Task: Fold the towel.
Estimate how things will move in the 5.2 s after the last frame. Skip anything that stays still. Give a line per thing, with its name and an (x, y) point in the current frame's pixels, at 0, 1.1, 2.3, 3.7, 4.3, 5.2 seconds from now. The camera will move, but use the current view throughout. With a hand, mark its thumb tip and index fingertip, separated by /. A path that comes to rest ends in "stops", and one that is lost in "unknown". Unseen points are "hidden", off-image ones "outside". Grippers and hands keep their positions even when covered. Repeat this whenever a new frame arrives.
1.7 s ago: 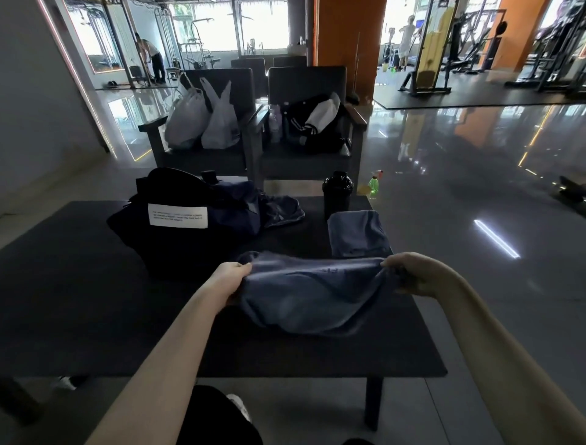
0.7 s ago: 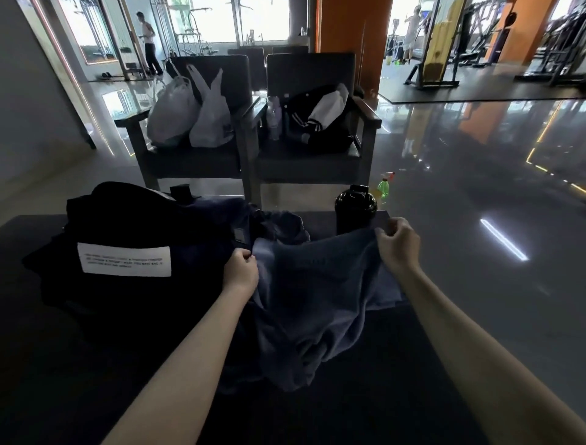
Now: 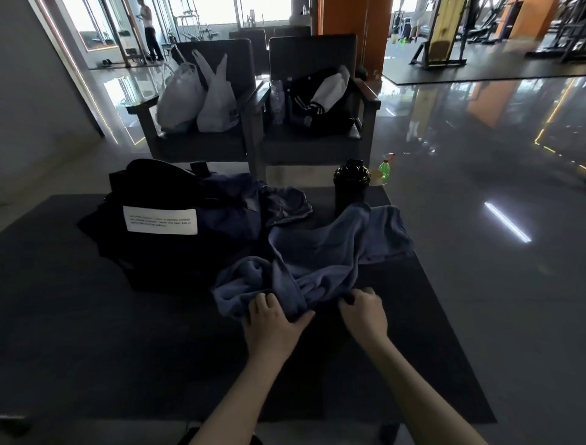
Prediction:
large blue towel: (302, 266) (320, 284) (325, 318) (319, 364) (327, 376) (350, 396)
left hand: (311, 312)/(277, 306) (321, 320)/(295, 316) (263, 357)/(269, 352) outside/(354, 420) outside/(349, 444) outside
right hand: (343, 296)/(344, 300) (322, 314)/(317, 311) (373, 369)/(377, 378) (372, 422)/(360, 381) (429, 395)/(427, 425) (464, 438)/outside

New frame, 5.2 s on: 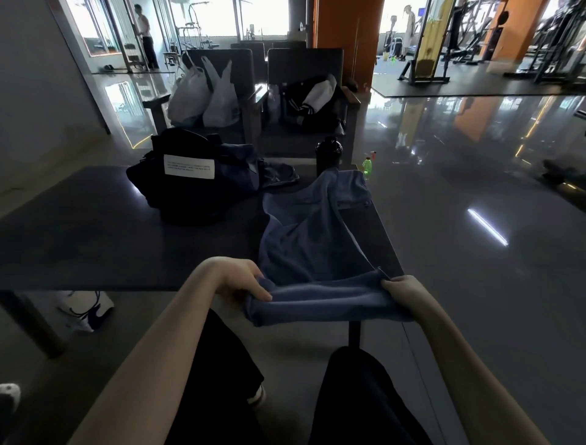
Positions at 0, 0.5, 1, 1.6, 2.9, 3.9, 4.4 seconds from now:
large blue towel: (313, 252) (315, 246) (315, 246) (317, 246) (306, 238) stops
left hand: (269, 301)/(270, 299) (260, 247)/(259, 252) (270, 251)/(268, 253) (283, 254)/(266, 249) (251, 274)/(251, 283) (253, 278)/(242, 289) (240, 271)/(234, 281)
right hand: (382, 283)/(379, 291) (372, 247)/(371, 263) (364, 252)/(366, 252) (373, 249)/(372, 249) (349, 258)/(355, 246) (348, 271)/(355, 256) (348, 273)/(355, 257)

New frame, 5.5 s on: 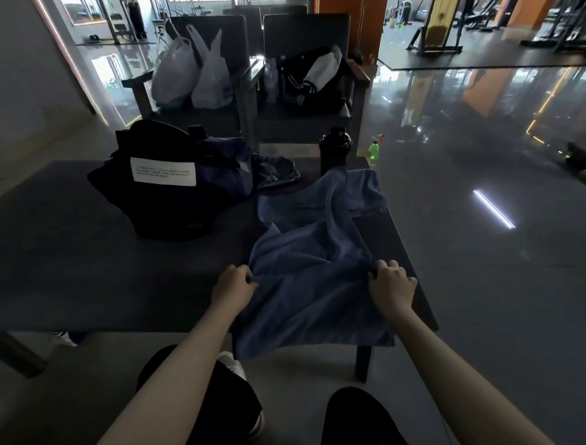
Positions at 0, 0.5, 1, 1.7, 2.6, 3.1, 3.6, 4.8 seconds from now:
large blue towel: (311, 264) (310, 264) (311, 262) (311, 253) (315, 290) (315, 290) (305, 271) (309, 266)
left hand: (256, 281)/(249, 280) (259, 248)/(250, 249) (269, 204)/(258, 205) (264, 199)/(270, 197) (263, 272)/(266, 272) (264, 278)/(245, 268) (261, 243)/(249, 249) (249, 200)/(245, 210)
right hand: (373, 270)/(378, 270) (363, 246)/(371, 242) (347, 187)/(352, 189) (354, 179)/(351, 175) (377, 282)/(374, 282) (367, 275)/(377, 265) (351, 243)/(361, 239) (364, 214)/(362, 213)

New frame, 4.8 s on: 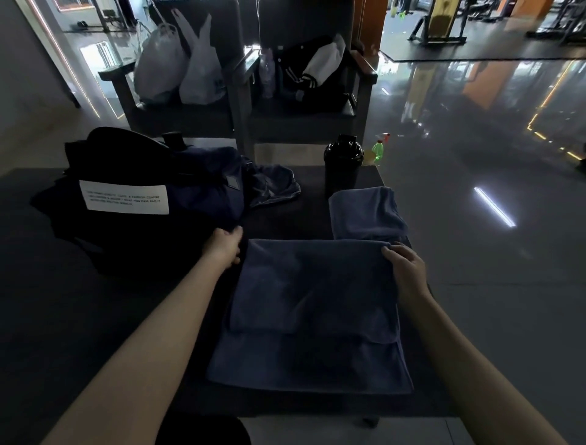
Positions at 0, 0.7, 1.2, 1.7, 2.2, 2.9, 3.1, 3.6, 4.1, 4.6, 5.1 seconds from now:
large blue towel: (313, 314) (314, 311) (313, 334) (306, 352) (305, 340) (301, 345) (301, 348) (308, 336) (304, 336) (289, 337) (283, 325)
left hand: (239, 227)/(234, 238) (249, 241)/(255, 244) (218, 285)/(231, 287) (215, 354)/(214, 359) (232, 373)/(221, 366) (208, 374)/(206, 375) (222, 363)/(207, 386) (244, 304)/(243, 277) (242, 299)/(239, 278) (253, 332)/(240, 292) (239, 333)/(219, 303)
right hand: (382, 248)/(379, 248) (386, 252)/(385, 240) (405, 316)/(401, 311) (401, 360)/(395, 352) (401, 357)/(393, 346) (390, 382)/(398, 393) (385, 362)/(398, 388) (372, 297)/(372, 297) (378, 296)/(373, 283) (325, 317)/(340, 280) (311, 329)/(313, 302)

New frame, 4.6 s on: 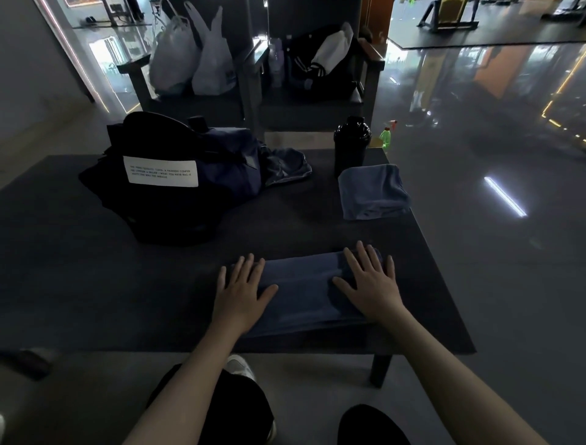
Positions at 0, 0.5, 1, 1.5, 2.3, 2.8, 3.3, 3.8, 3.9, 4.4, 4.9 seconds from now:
large blue towel: (305, 292) (299, 282) (281, 280) (288, 293) (298, 268) (299, 261) (300, 259) (297, 263) (297, 265) (305, 284) (332, 246)
left hand: (275, 284)/(260, 255) (261, 288)/(243, 263) (247, 307)/(231, 294) (241, 326)/(249, 335) (269, 288)/(265, 296) (275, 258)/(269, 270) (274, 254)/(267, 233) (285, 259)/(286, 242) (284, 260)/(282, 239) (289, 275)/(282, 267) (316, 213)/(292, 205)
right hand: (336, 275)/(349, 245) (323, 285)/(325, 264) (314, 304)/(295, 271) (318, 349)/(300, 309) (321, 294)/(322, 292) (325, 252)/(327, 270) (327, 247)/(338, 243) (307, 255)/(312, 244) (308, 258)/(314, 249) (314, 271)/(323, 276) (350, 224)/(350, 236)

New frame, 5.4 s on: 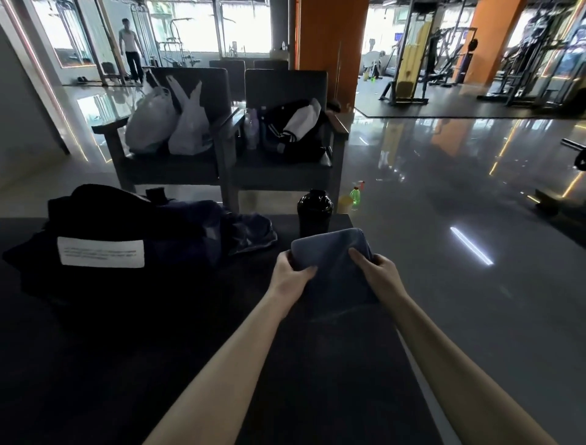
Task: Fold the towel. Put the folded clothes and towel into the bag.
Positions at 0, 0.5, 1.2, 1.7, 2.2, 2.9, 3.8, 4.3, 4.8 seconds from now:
large blue towel: (333, 272) (332, 259) (335, 263) (320, 299) (319, 299) (314, 295) (206, 199) (146, 196) (128, 201)
folded blue cloth: hidden hidden hidden hidden hidden hidden hidden (191, 160) (164, 172)
left hand: (317, 266)/(300, 253) (318, 250)/(304, 238) (324, 252)/(309, 258) (304, 265)/(292, 289) (305, 271)/(287, 285) (295, 271)/(284, 284) (121, 167)/(131, 198) (107, 170)/(114, 174) (138, 202)/(148, 204)
right hand: (350, 250)/(353, 263) (352, 244)/(352, 250) (347, 254)/(354, 251) (334, 288)/(341, 289) (331, 271)/(341, 291) (316, 274)/(327, 272) (220, 160)/(247, 167) (155, 163)/(203, 171) (140, 183)/(173, 180)

